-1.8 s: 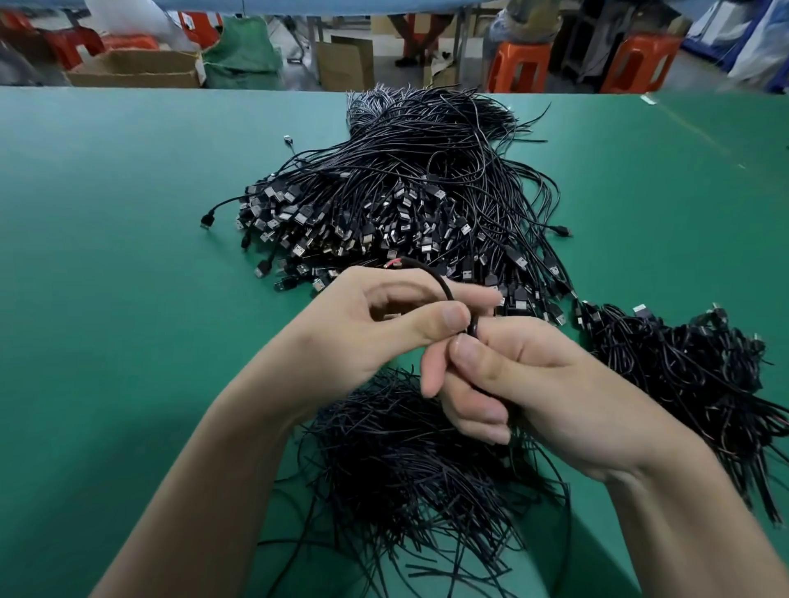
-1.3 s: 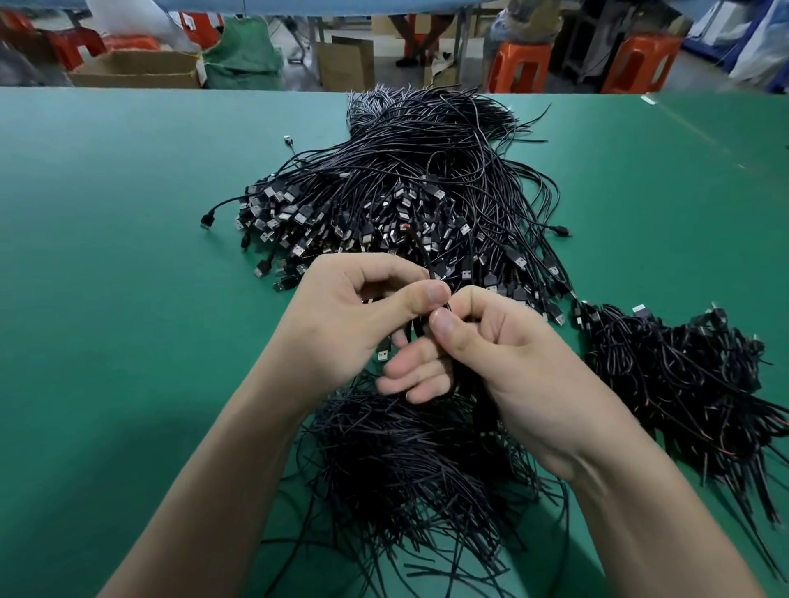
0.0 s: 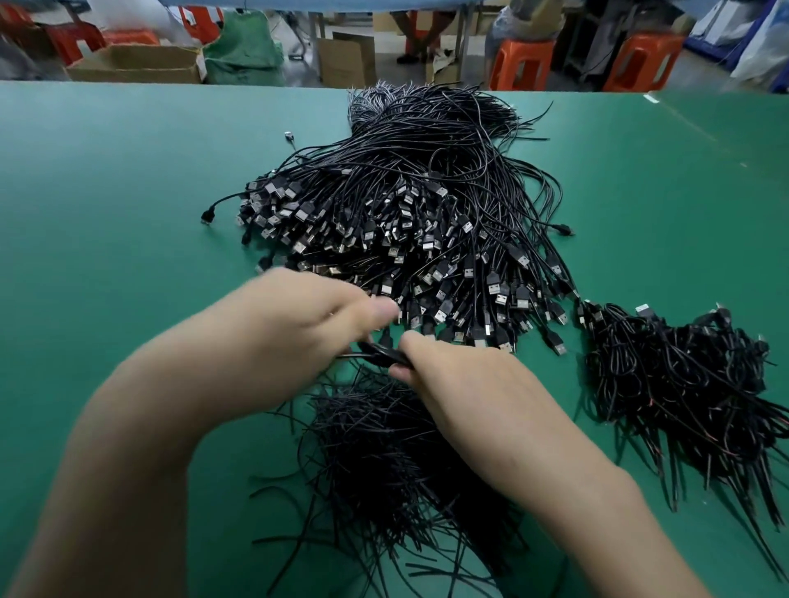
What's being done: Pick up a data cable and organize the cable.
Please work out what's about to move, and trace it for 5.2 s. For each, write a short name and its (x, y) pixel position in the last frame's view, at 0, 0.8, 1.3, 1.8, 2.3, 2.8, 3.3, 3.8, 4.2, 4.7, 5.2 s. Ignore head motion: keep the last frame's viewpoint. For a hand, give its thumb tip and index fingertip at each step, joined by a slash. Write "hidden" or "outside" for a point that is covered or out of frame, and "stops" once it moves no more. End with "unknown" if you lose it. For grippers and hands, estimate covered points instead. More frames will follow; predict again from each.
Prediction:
black USB cable: (449, 284) (457, 258) (506, 285) (464, 303) (461, 299) (475, 281) (507, 275) (506, 274) (484, 282) (462, 289) (463, 292)
black twist tie: hidden hidden hidden hidden hidden hidden (410, 383) (414, 312) (463, 290) (444, 299) (452, 303)

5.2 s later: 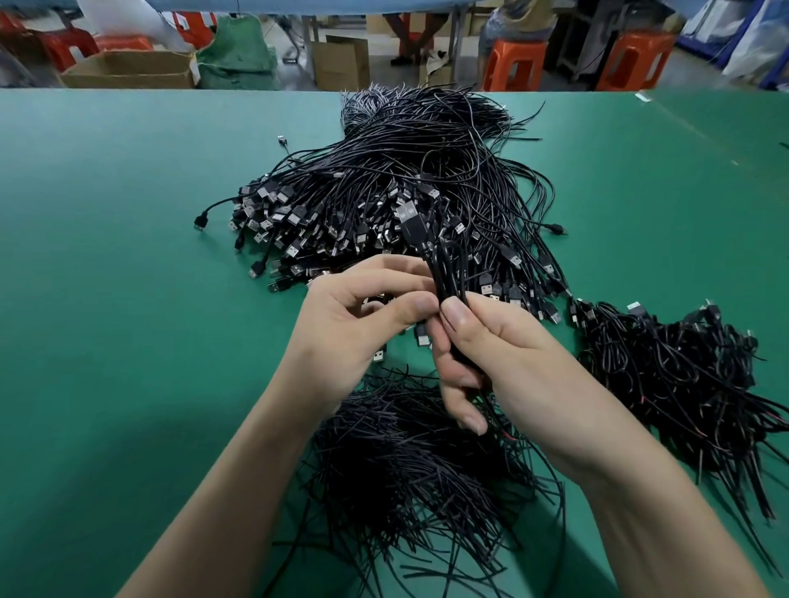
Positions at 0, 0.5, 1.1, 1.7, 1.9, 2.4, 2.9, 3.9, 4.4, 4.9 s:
black USB cable: (451, 293) (452, 302) (441, 304) (430, 290) (431, 290) (470, 275) (464, 305) (479, 304) (482, 315) (460, 314)
black twist tie: (440, 305) (447, 316) (455, 298) (456, 279) (454, 298) (482, 290) (473, 297) (489, 290) (478, 294) (467, 299)
left hand: (434, 304)/(444, 294) (449, 302)/(466, 312) (435, 281)/(458, 287) (433, 274)/(440, 304) (435, 283)/(441, 313) (460, 290)/(453, 283) (469, 311)/(457, 264) (453, 287)/(480, 290) (459, 312)/(489, 286) (464, 309)/(460, 295)
right hand: (444, 302)/(445, 355) (436, 310)/(454, 379) (442, 312)/(435, 351) (434, 296)/(415, 313) (444, 300)/(460, 277) (486, 275)/(492, 291) (479, 278)/(486, 299) (487, 278)/(495, 292) (474, 301)/(485, 298) (467, 283)/(476, 303)

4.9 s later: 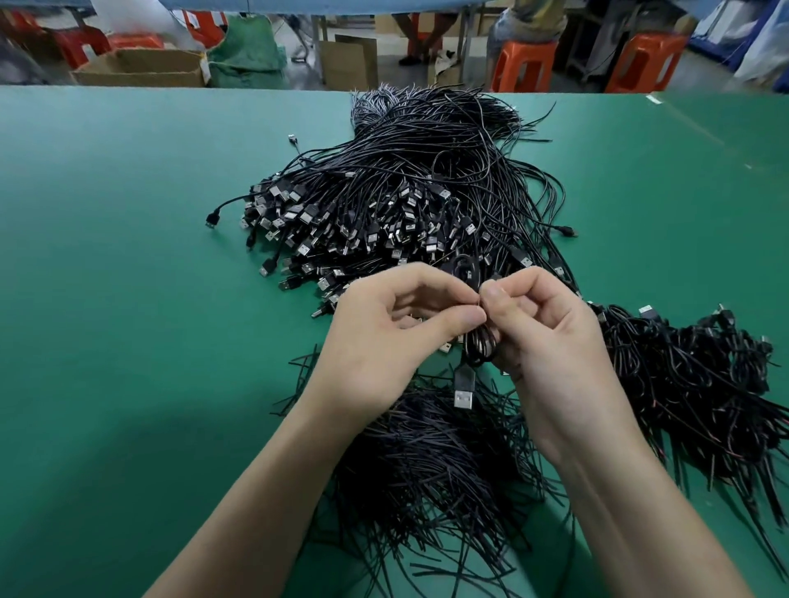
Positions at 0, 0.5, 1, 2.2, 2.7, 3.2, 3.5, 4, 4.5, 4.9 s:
black USB cable: (473, 314) (499, 332) (579, 296) hidden hidden hidden hidden hidden hidden hidden
black USB cable: hidden hidden hidden (533, 264) (458, 304) (565, 320) (494, 303) (517, 292) (537, 310) (559, 277)
left hand: (478, 310)/(474, 295) (450, 306)/(495, 297) (393, 261)/(405, 240) (493, 377)/(469, 387) (450, 275)/(449, 284) (527, 325)/(529, 335) (464, 265)/(471, 279) (492, 307)/(483, 323) (474, 313)/(513, 339) (510, 334)/(490, 378)
right hand: (481, 284)/(490, 304) (482, 303)/(482, 305) (572, 278)/(583, 279) (537, 268)/(507, 274) (458, 310)/(515, 374) (593, 238)/(546, 266) (494, 288)/(485, 361) (508, 269)/(483, 312) (560, 243)/(515, 254) (557, 248)/(519, 250)

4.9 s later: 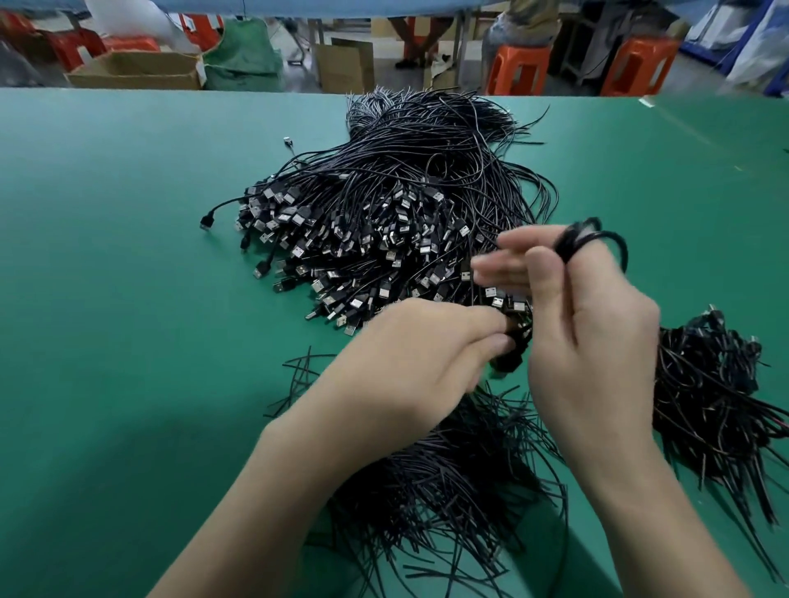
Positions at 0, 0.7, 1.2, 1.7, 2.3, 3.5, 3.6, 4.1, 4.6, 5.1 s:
black USB cable: (549, 277) (496, 344) (483, 327) (468, 342) (446, 329) (444, 318) (443, 308) (491, 296) (535, 286) (464, 327)
left hand: (501, 335)/(481, 378) (466, 371)/(481, 322) (453, 293)/(456, 296) (450, 317)/(472, 305) (445, 295)/(453, 286) (445, 300)/(460, 280) (450, 292)/(456, 272) unknown
right hand: (546, 249)/(509, 251) (478, 278)/(468, 344) (474, 293)/(437, 355) (450, 338)/(416, 368) (453, 310)/(441, 325) (444, 307)/(426, 363) (449, 297)/(419, 345) unknown

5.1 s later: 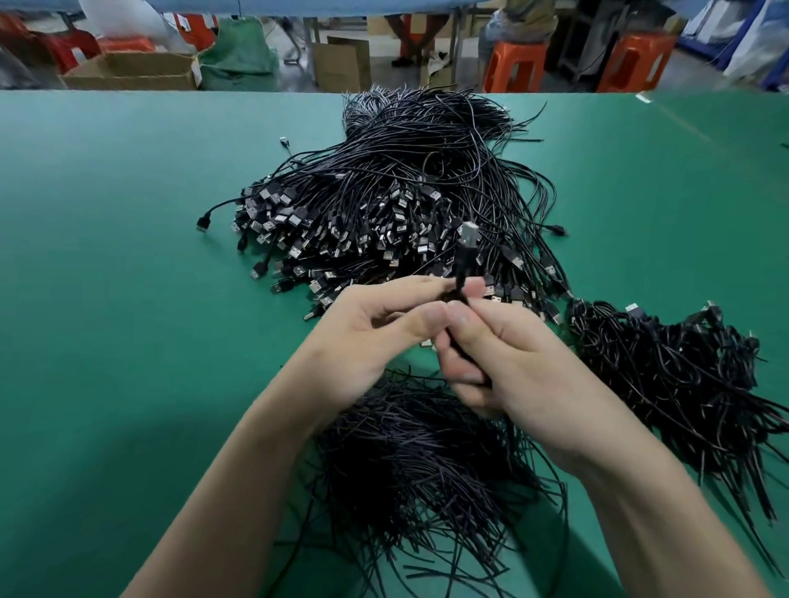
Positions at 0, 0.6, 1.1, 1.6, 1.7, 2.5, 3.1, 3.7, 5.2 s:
black USB cable: (461, 327) (443, 322) (448, 327) (459, 298) (480, 287) (497, 282) (473, 286) (465, 298) (457, 307)
black twist tie: hidden hidden hidden hidden hidden (417, 350) (442, 296) (456, 305) (463, 306)
left hand: (445, 308)/(477, 294) (432, 288)/(453, 279) (454, 290)/(460, 336) (448, 299)/(467, 306) (448, 346)/(453, 348) (416, 348)/(414, 361) (431, 292)/(467, 289) (451, 304)/(454, 312) (456, 296)/(491, 328)
right hand: (446, 302)/(448, 353) (434, 319)/(435, 363) (442, 310)/(441, 366) (460, 301)/(462, 346) (475, 291)/(477, 335) (494, 282)/(493, 329) (470, 288)/(469, 334) (460, 300)/(454, 350) (456, 307)/(471, 302)

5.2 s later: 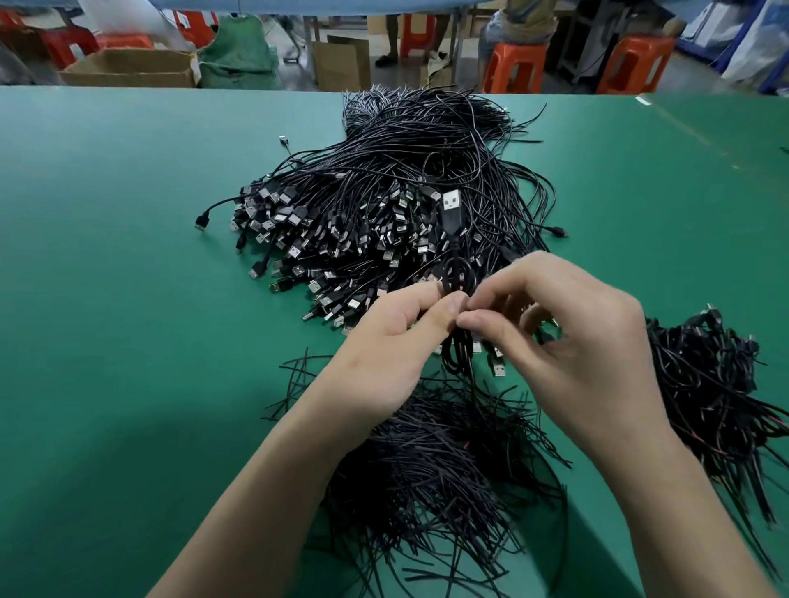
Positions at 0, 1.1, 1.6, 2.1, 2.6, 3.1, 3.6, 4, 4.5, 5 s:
black USB cable: (459, 308) (499, 312) (493, 310) (462, 310) (484, 328) (475, 306) (483, 274) (485, 318) (570, 294) hidden
black twist tie: (465, 307) (500, 290) (486, 295) (473, 300) (474, 297) (476, 294) (478, 291) hidden hidden hidden
left hand: (457, 297)/(492, 330) (468, 293)/(492, 287) (465, 304)/(492, 279) (473, 313)/(460, 280) (456, 300)/(485, 289) (454, 306)/(474, 284) (469, 309)/(465, 238) (446, 303)/(481, 287) (393, 273)/(408, 243) (352, 215)/(332, 221)
right hand: (458, 308)/(473, 304) (505, 269)/(483, 310) (482, 295)/(478, 319) (478, 277)/(477, 325) (468, 297)/(480, 320) (482, 274)/(473, 326) (495, 272)/(502, 328) (471, 297)/(491, 332) (579, 262)/(579, 292) (641, 250)/(655, 270)

